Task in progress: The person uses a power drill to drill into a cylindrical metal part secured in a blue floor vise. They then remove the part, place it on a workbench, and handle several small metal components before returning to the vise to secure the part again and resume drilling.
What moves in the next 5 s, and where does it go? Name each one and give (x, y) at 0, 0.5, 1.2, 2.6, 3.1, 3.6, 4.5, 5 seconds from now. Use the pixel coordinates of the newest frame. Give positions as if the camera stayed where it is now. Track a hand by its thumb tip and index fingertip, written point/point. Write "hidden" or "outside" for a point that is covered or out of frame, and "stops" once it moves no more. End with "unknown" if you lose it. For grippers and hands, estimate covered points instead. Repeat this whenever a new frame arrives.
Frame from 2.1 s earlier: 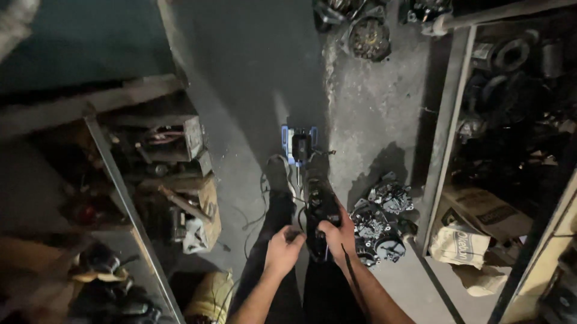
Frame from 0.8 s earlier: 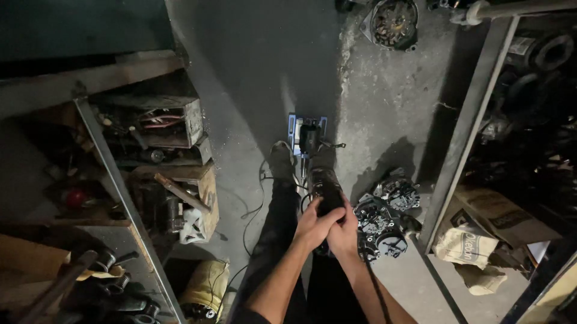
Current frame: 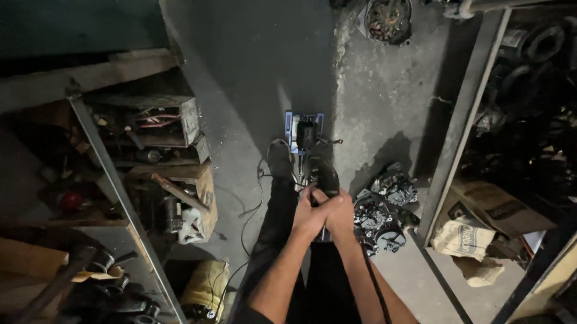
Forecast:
left hand: (339, 200)/(322, 184) (345, 212)/(327, 189) (333, 200)/(321, 193) (349, 196)/(328, 189) (339, 192)/(326, 189) stops
right hand: (316, 191)/(326, 193) (323, 202)/(323, 197) (315, 202)/(317, 198) (326, 199)/(325, 200) (321, 197)/(325, 196) stops

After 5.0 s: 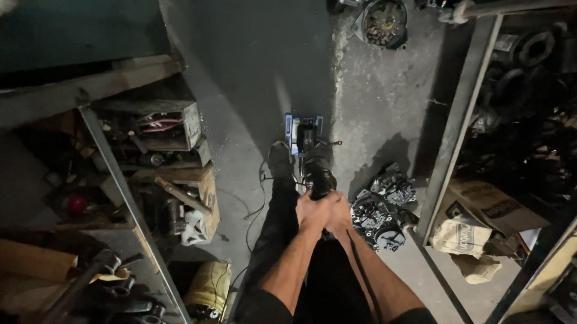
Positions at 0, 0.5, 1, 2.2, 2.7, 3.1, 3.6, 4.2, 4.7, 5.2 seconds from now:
grey and black corded power drill: (319, 180) (318, 179) (319, 180) (309, 173) (313, 178) (316, 208) (307, 245) (273, 245) (251, 228) (251, 228)
left hand: (337, 194)/(322, 194) (338, 192)/(324, 189) (336, 192)/(323, 190) (325, 182)/(313, 183) (329, 193)/(313, 190) (313, 226)/(311, 221) (287, 197)/(301, 208) (257, 215)/(278, 220) (236, 220)/(260, 215) (235, 218)/(257, 213)
right hand: (319, 199)/(323, 197) (320, 198)/(320, 200) (318, 199)/(319, 200) (307, 195)/(313, 182) (316, 195)/(312, 190) (318, 240)/(325, 219) (315, 308)/(327, 272) (318, 245)/(314, 228) (299, 169)/(308, 147) (299, 174)/(300, 167)

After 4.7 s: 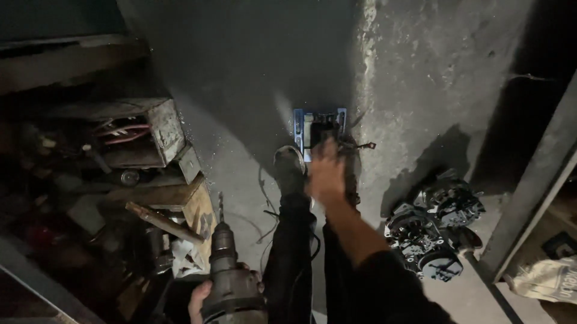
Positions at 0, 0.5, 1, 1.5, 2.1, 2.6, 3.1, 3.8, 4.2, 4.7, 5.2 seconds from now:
grey and black corded power drill: (232, 290) (233, 285) (233, 283) (261, 302) outside outside outside outside outside outside outside
left hand: (207, 281)/(247, 265) (208, 273)/(244, 258) (209, 273)/(246, 259) (227, 286)/(259, 276) outside/(262, 304) unknown
right hand: (308, 180)/(320, 150) (308, 187)/(309, 177) (343, 177)/(351, 152) outside/(316, 298) outside unknown

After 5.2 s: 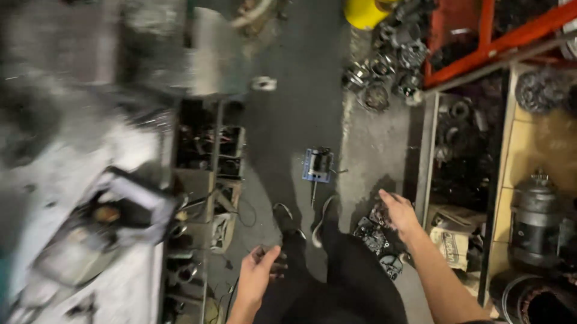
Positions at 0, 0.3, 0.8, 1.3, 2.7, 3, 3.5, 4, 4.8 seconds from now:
black cylindrical motor housing with cable lead: (321, 163) (321, 163) (321, 163) (321, 163) (328, 170) (328, 172) (328, 168) (322, 140) (316, 135)
blue drill press vise: (316, 167) (316, 167) (316, 167) (316, 167) (327, 179) (326, 180) (326, 175) (323, 150) (313, 144)
left hand: (274, 247)/(275, 252) (323, 227)/(322, 232) (323, 184)/(318, 183) (311, 168)/(307, 171) (335, 176)/(319, 166) (329, 165)/(309, 166) (339, 171)/(321, 172) (332, 146)/(320, 146) (329, 138)/(311, 139)
right hand: (381, 191)/(379, 197) (367, 207)/(376, 208) (347, 190)/(350, 191) (319, 211)/(314, 209) (332, 199)/(330, 205) (332, 199)/(331, 206) (335, 205)/(334, 210) (330, 183)/(327, 188) (328, 177)/(327, 180)

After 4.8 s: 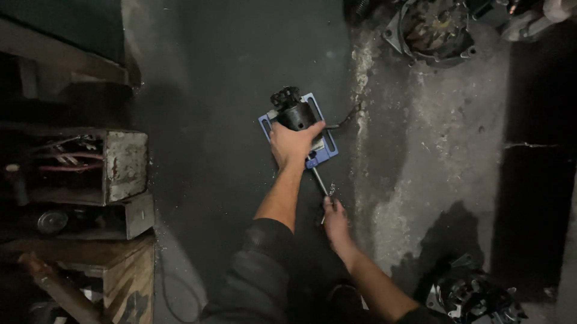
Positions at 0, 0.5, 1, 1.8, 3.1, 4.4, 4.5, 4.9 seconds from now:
black cylindrical motor housing with cable lead: (295, 116) (297, 115) (297, 115) (302, 94) (150, 152) (111, 96) (99, 97) outside
blue drill press vise: (299, 134) (301, 133) (303, 135) (94, 313) stops
left hand: (322, 123)/(283, 126) (323, 124)/(289, 125) (319, 125)/(287, 123) (280, 101)/(310, 96) (205, 147)/(204, 106) (114, 82)/(162, 58) (102, 83)/(159, 59) outside/(111, 59)
right hand: (330, 201)/(328, 206) (330, 215)/(335, 209) (349, 193)/(340, 200) (320, 196)/(328, 171) (227, 174)/(237, 179) (282, 170)/(319, 190) (280, 172)/(317, 188) (287, 179)/(324, 198)

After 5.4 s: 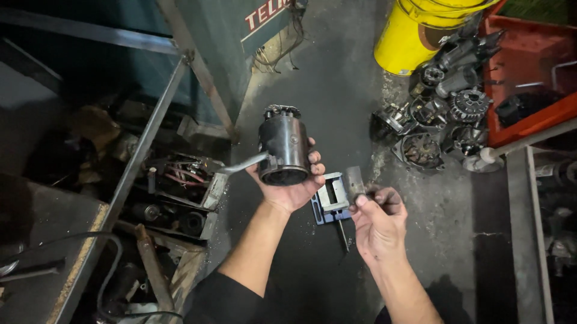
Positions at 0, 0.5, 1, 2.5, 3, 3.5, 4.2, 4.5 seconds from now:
black cylindrical motor housing with cable lead: (283, 148) (298, 148) (305, 149) hidden hidden hidden hidden hidden
left hand: (244, 160)/(310, 142) (253, 157)/(316, 142) (265, 153)/(318, 145) unknown
right hand: (364, 200)/(379, 199) (350, 207)/(360, 180) (345, 201)/(363, 173) unknown

